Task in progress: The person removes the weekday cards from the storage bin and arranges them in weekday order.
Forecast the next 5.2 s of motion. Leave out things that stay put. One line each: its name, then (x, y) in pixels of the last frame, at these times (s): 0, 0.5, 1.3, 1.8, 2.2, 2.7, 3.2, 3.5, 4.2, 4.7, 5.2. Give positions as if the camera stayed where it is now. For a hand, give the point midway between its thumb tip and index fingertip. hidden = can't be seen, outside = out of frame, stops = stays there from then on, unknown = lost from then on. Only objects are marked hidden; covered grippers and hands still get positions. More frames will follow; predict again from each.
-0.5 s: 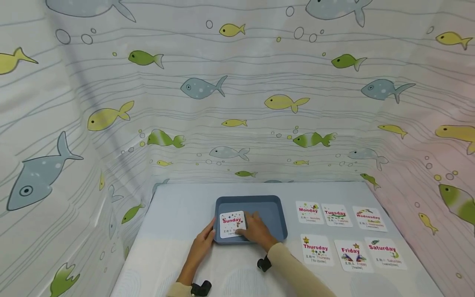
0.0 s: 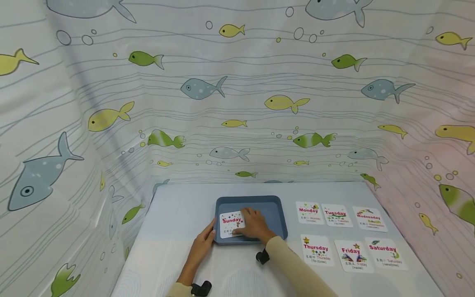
white Sunday card: (232, 224) (232, 225) (234, 225) (238, 222) (239, 223) (241, 219) (251, 218) (259, 221) (286, 229) (314, 242) (327, 263)
right hand: (232, 222) (232, 223) (236, 219) (241, 215) (243, 215) (248, 213) (258, 211) (267, 212) (294, 219) (323, 232) (332, 251)

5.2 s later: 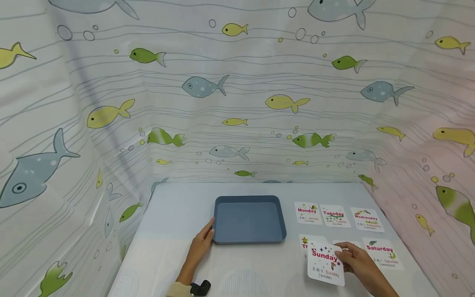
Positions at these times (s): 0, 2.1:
white Sunday card: (325, 262) (326, 288)
right hand: (330, 251) (332, 284)

